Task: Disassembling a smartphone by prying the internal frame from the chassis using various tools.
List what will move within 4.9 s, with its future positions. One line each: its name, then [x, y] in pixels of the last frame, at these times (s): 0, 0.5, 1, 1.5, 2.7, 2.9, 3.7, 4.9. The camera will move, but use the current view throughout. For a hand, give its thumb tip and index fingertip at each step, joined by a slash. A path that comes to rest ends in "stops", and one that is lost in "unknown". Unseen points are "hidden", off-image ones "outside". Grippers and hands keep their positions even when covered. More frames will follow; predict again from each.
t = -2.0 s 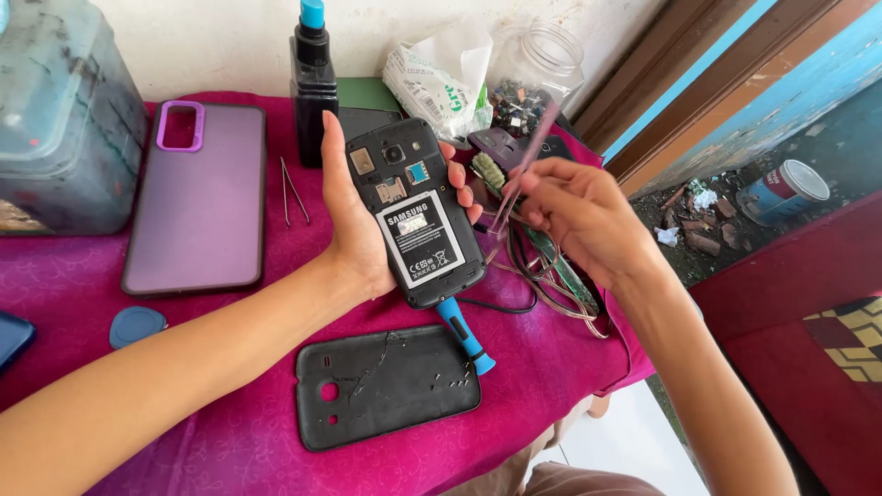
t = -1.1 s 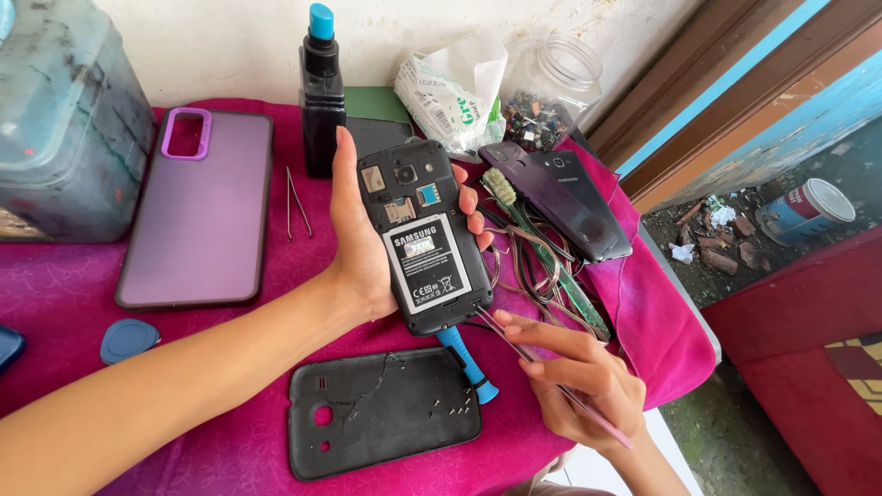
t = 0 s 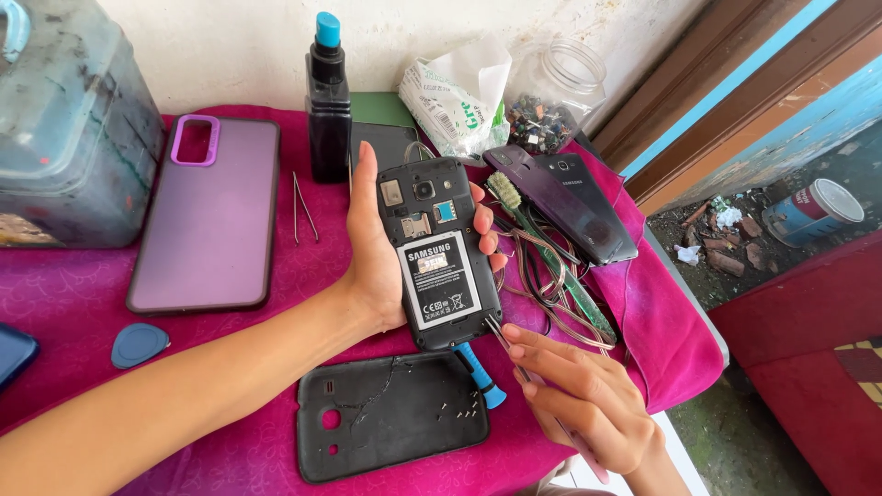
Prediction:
pink tweezers: [546, 397] [540, 400] [550, 410] [596, 363] [557, 422] [567, 426] [617, 450] [548, 196]
blue screwdriver: [474, 366] [474, 366] [474, 366] [474, 366] [516, 358] [597, 356] [576, 393] [536, 164]
left hand: [362, 144]/[477, 197] [364, 143]/[479, 198] [373, 147]/[486, 206] [354, 147]/[472, 197] [339, 143]/[455, 188] [346, 143]/[458, 192] [370, 148]/[469, 203] [369, 150]/[501, 208]
right hand: [524, 377]/[533, 393] [552, 432]/[522, 398] [505, 359]/[545, 404] [558, 307]/[531, 317] [543, 438]/[530, 365] [653, 382]/[643, 363] [589, 403]/[640, 424] [512, 197]/[521, 193]

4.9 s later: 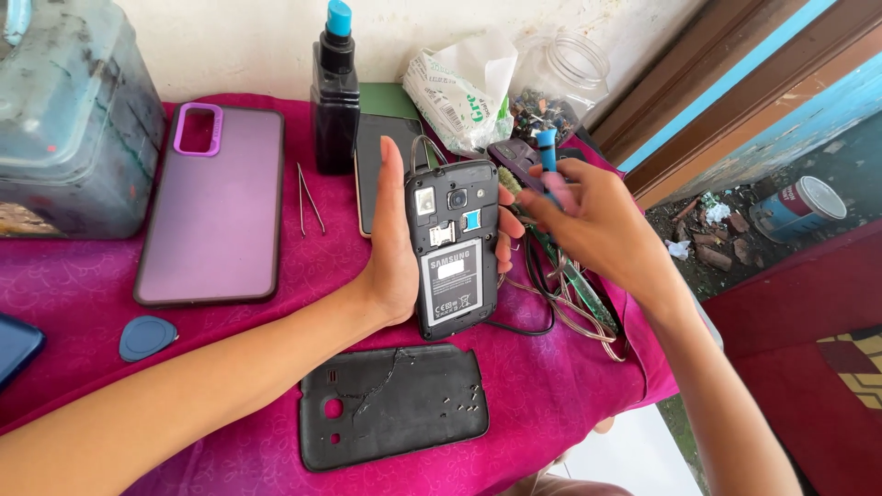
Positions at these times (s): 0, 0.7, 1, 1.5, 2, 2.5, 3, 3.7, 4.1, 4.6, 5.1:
pink tweezers: [557, 190] [534, 199] [521, 204] stops
blue screwdriver: [547, 158] [512, 170] [578, 133] [623, 286] [580, 377] [579, 377] [577, 367] [577, 379] [586, 383] [596, 385] [572, 420]
left hand: [383, 141]/[513, 201] [384, 142]/[502, 196] [381, 140]/[499, 198] [383, 141]/[499, 199] [384, 141]/[495, 198] [386, 140]/[497, 199] [384, 141]/[495, 200] [381, 141]/[491, 197] [381, 141]/[490, 195] [366, 140]/[482, 187] [365, 143]/[474, 181]
right hand: [520, 191]/[527, 186] [500, 180]/[510, 197] [557, 130]/[556, 134] [560, 293]/[575, 284] [518, 371]/[531, 368] [516, 372]/[532, 368] [513, 364]/[538, 352] [547, 383]/[586, 386] [559, 387]/[600, 392] [564, 387]/[611, 392] [523, 408]/[542, 404]

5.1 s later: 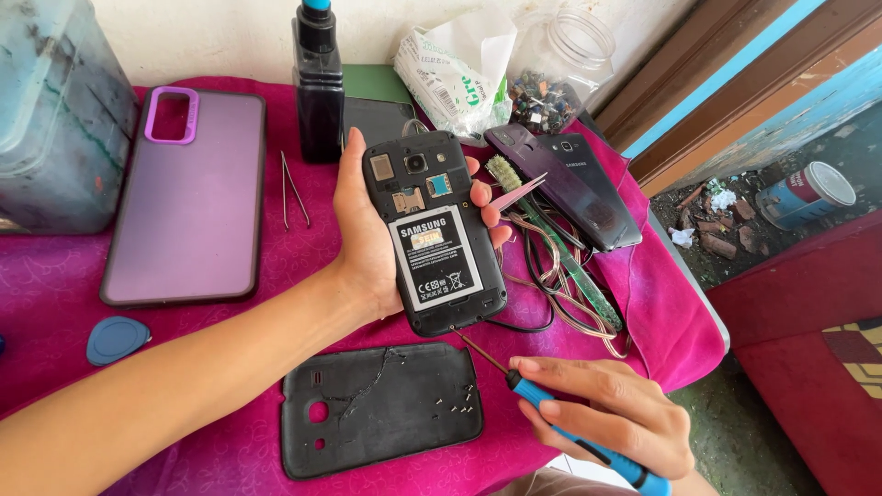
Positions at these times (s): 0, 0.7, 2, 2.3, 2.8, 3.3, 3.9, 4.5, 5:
pink tweezers: [515, 194] [515, 194] hidden hidden [559, 194] [584, 351] [581, 332] [567, 344] [546, 395]
blue screwdriver: [572, 426] [548, 426] hidden hidden hidden hidden hidden hidden hidden
right hand: [520, 411]/[540, 408] [547, 441]/[549, 420] [505, 182]/[469, 187] [491, 217]/[491, 192] [602, 164]/[605, 149] [513, 345]/[515, 312] [492, 343]/[504, 332] [479, 349]/[497, 329] [467, 357]/[487, 339]

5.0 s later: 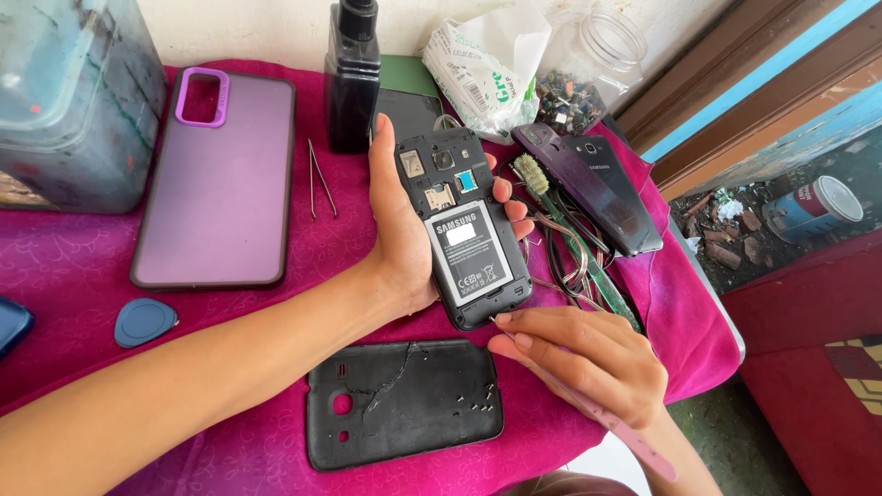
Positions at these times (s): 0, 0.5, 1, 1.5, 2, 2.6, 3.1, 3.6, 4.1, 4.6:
pink tweezers: [584, 400] [582, 417] [590, 404] [600, 385] [606, 352] [600, 340] [634, 348] [531, 378] [490, 367] [501, 375]
black phone back cover: [404, 404] [404, 404] [404, 404] [404, 404] [404, 404] [404, 404] [404, 404] [404, 400] [430, 420] [423, 424]
left hand: [373, 120]/[488, 164] [377, 123]/[488, 169] [378, 122]/[490, 169] [379, 122]/[489, 168] [382, 121]/[491, 174] [377, 116]/[490, 158] [360, 112]/[478, 151] stops
right hand: [492, 356]/[516, 339] [498, 365]/[528, 351] [497, 369]/[529, 350] [503, 371]/[528, 343] [509, 356]/[538, 342] [525, 358]/[529, 347] [560, 341]/[525, 304] [487, 351]/[482, 336] [489, 343]/[492, 335] [497, 344]/[498, 346]

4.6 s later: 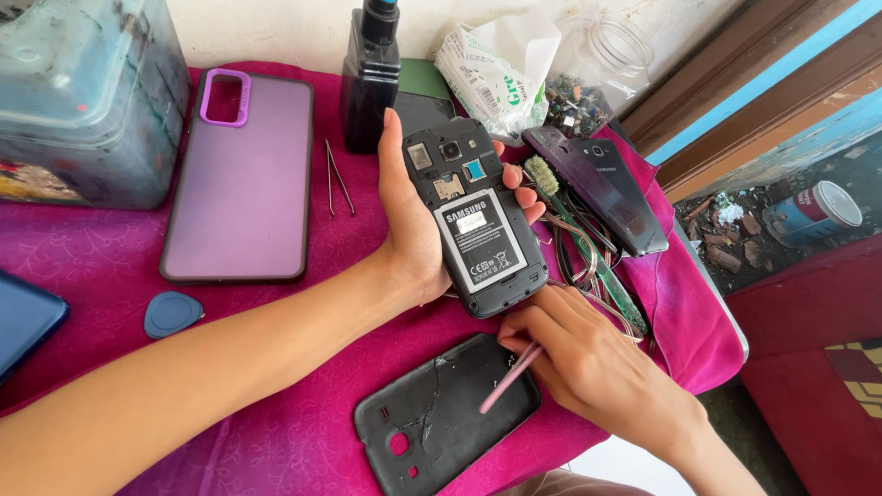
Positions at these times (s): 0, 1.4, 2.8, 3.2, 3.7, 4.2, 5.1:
opened Samsung phone with exposed battery: [474, 218] [514, 240] [496, 266] [499, 271] [496, 274] [494, 270] [504, 286]
pink tweezers: [517, 371] hidden [705, 347] [669, 395] [635, 426] [635, 458] [681, 444]
black phone back cover: [446, 415] [460, 444] stops
left hand: [381, 113]/[495, 155] [445, 137]/[539, 186] [437, 143]/[550, 214] [438, 147]/[549, 221] [438, 151]/[544, 223] [441, 152]/[541, 221] [454, 164]/[550, 232]

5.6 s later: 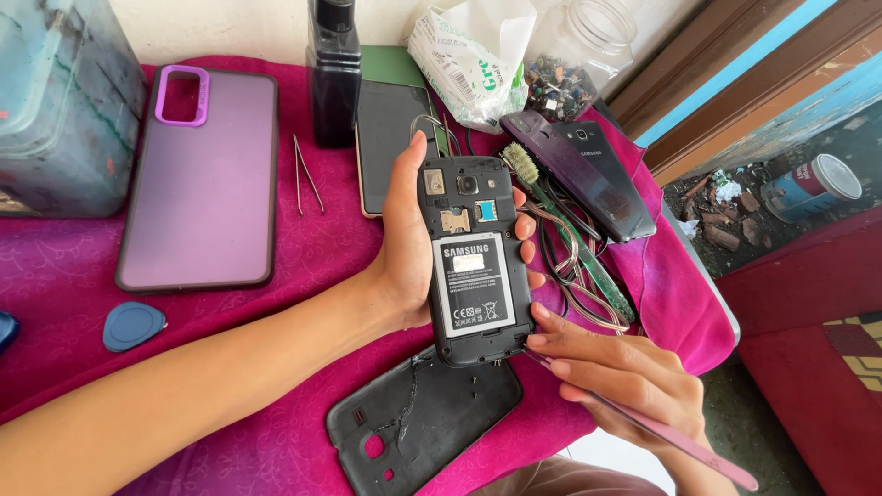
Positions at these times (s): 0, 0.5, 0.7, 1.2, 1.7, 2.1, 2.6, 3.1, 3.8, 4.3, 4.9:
opened Samsung phone with exposed battery: [475, 260] [473, 257] [456, 223] [450, 178] [426, 136] [408, 98] [492, 111] [643, 140] [559, 185] [480, 235] [482, 245]
pink tweezers: [639, 417] [662, 403] [729, 287] [618, 265] [540, 250] stops
blue plastic pry pick: [132, 325] [132, 325] [132, 325] [132, 325] hidden hidden hidden hidden [619, 371] [560, 327] [547, 330]
left hand: [418, 132]/[517, 203] [417, 135]/[516, 196] [376, 107]/[492, 162] [339, 48]/[485, 93] outside/[458, 41] outside/[441, 22] outside/[510, 46] outside/[673, 63] outside/[621, 97] [404, 99]/[517, 180] [415, 105]/[527, 187]
right hand: [561, 393]/[554, 368] [576, 375]/[566, 350] [655, 298]/[632, 319] [534, 260]/[574, 279] [542, 214]/[576, 213] [547, 267]/[552, 214] [536, 266]/[520, 221] [127, 330]/[142, 308] [611, 364]/[622, 347] [561, 334]/[558, 318] [556, 334]/[550, 330]

